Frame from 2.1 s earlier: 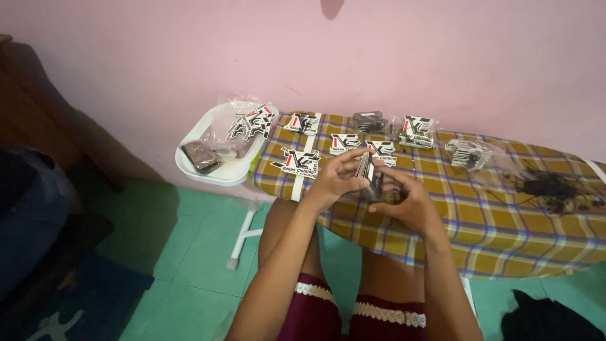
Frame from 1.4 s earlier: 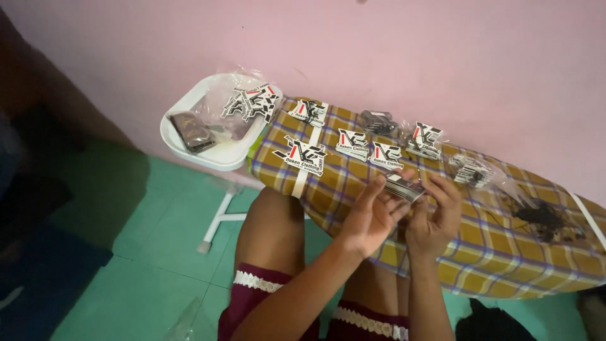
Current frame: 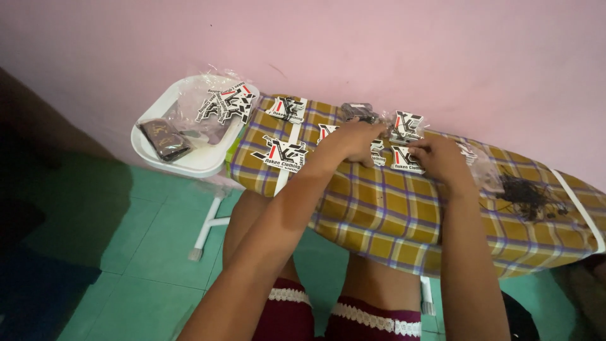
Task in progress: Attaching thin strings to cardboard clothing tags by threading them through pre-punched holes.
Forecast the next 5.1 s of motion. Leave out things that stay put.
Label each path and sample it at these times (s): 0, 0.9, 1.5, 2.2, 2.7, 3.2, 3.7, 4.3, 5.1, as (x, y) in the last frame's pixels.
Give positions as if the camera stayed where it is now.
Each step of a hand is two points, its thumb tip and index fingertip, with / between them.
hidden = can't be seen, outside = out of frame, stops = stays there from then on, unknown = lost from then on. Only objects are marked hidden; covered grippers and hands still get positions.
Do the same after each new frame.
stack of printed clothing tags: (407, 159) (416, 158) (416, 158) (416, 158) (416, 158) (418, 157) (418, 158) (424, 157) (424, 157)
stack of printed clothing tags: (376, 152) (393, 133) (392, 134) (383, 130) (377, 141) (380, 149) (385, 152) stops
left hand: (364, 169)/(382, 132) (394, 138)/(377, 126) (397, 139)/(380, 125) (383, 151)/(380, 124) (380, 163)/(378, 140) (377, 166)/(377, 145) (394, 175)/(395, 143) (285, 179)/(301, 129) (292, 173)/(296, 140)
right hand: (411, 151)/(406, 148) (376, 159)/(406, 108) (380, 155)/(400, 116) (392, 146)/(392, 135) (404, 159)/(412, 140) (399, 173)/(408, 155) (399, 172)/(408, 151) (410, 143)/(414, 144) (416, 147)/(417, 142)

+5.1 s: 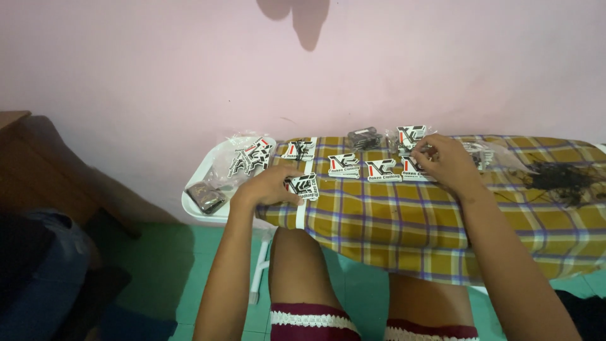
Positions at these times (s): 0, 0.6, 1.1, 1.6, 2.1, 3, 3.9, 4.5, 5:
bunch of printed clothing tags: (303, 187) (324, 164) (398, 187) (405, 187) (406, 194) (405, 193) (402, 191) stops
printed clothing tag: hidden hidden (299, 189) (299, 189) (301, 188) (304, 182) (399, 191) hidden hidden
left hand: (300, 204)/(301, 176) (337, 184)/(326, 146) (415, 212)/(401, 174) (413, 213)/(404, 180) (303, 194)/(306, 177) (306, 199)/(304, 164) (402, 208)/(396, 179) (405, 212)/(399, 174) (351, 202)/(354, 185)
right hand: (415, 157)/(415, 153) (421, 139)/(425, 136) (404, 206)/(406, 164) (401, 208)/(401, 169) (404, 207)/(405, 170) (402, 207)/(404, 170) (403, 204)/(403, 166) (401, 208)/(402, 164) (402, 210)/(405, 167)

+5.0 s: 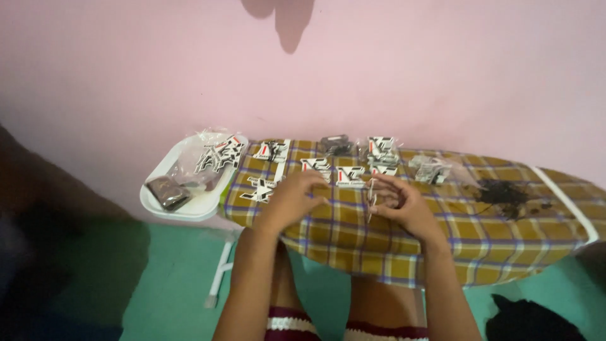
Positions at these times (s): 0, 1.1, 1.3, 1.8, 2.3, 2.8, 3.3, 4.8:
printed clothing tag: (264, 189) (276, 188) (277, 183) (364, 198) (368, 200) hidden hidden hidden
printed clothing tag: hidden hidden hidden (268, 189) (268, 189) (268, 189) (268, 189) (298, 178)
left hand: (325, 205)/(329, 188) (273, 199)/(274, 186) (279, 196)/(275, 182) (364, 216)/(364, 196) (364, 203)/(371, 194) (371, 207)/(373, 195) (372, 207)/(372, 195) (309, 200)/(307, 166)

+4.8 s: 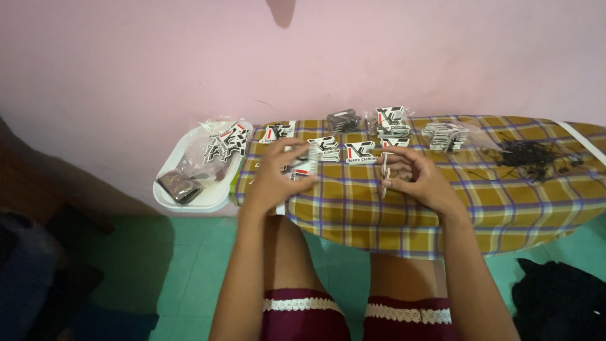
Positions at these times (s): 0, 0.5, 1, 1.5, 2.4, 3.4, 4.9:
printed clothing tag: (303, 161) (381, 175) hidden hidden hidden hidden hidden
printed clothing tag: hidden (278, 173) (278, 173) (278, 173) (289, 166) (376, 168) hidden
left hand: (317, 182)/(311, 147) (387, 196)/(385, 161) (379, 198)/(392, 169) (378, 193)/(389, 170) (301, 174)/(281, 158) (378, 174)/(376, 154) (384, 190)/(384, 170)

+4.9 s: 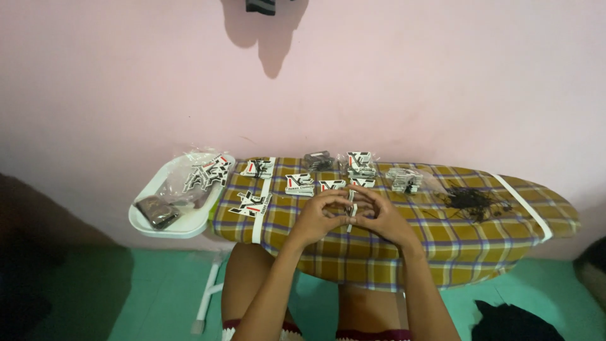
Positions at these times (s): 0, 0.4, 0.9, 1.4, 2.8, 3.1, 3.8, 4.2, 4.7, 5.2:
left hand: (352, 221)/(353, 203) (350, 221)/(352, 203) (351, 221)/(352, 204) (349, 221)/(351, 203) (352, 217)/(353, 200) (353, 217)/(352, 200) (351, 220)/(347, 186) (343, 223)/(343, 205) (254, 204)/(235, 194) (247, 199)/(247, 192)
right hand: (349, 224)/(350, 185) (347, 226)/(349, 186) (346, 226)/(348, 185) (347, 226)/(348, 186) (349, 221)/(349, 181) (350, 221)/(348, 182) (349, 222)/(349, 181) (349, 223)/(349, 181) (353, 223)/(348, 207) (347, 224)/(341, 205)

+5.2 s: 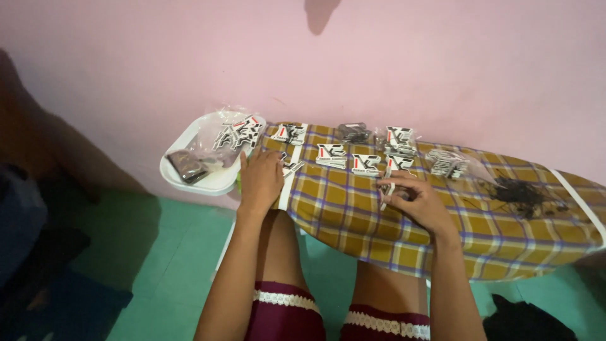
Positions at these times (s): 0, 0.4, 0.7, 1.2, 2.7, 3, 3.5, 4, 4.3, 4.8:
printed clothing tag: (290, 167) (294, 171) (303, 157) (389, 184) hidden hidden hidden hidden hidden hidden
printed clothing tag: hidden hidden hidden (284, 171) (296, 166) (291, 169) (292, 163) (380, 180) (379, 182) (388, 188)
left hand: (280, 164)/(280, 157) (303, 176)/(291, 161) (304, 163)/(301, 139) (392, 190)/(391, 176) (314, 167)/(301, 157) (298, 175)/(291, 164) (295, 177)/(299, 149) (387, 188)/(394, 175) (385, 196)/(392, 179) (383, 207)/(395, 165)
right hand: (385, 203)/(380, 183) (384, 204)/(379, 185) (384, 204)/(380, 185) (387, 195)/(399, 166) (382, 203)/(382, 182) (383, 202)/(381, 182) (383, 202)/(381, 181) (385, 200)/(385, 182) (385, 197)/(388, 175) (388, 196)/(394, 167)

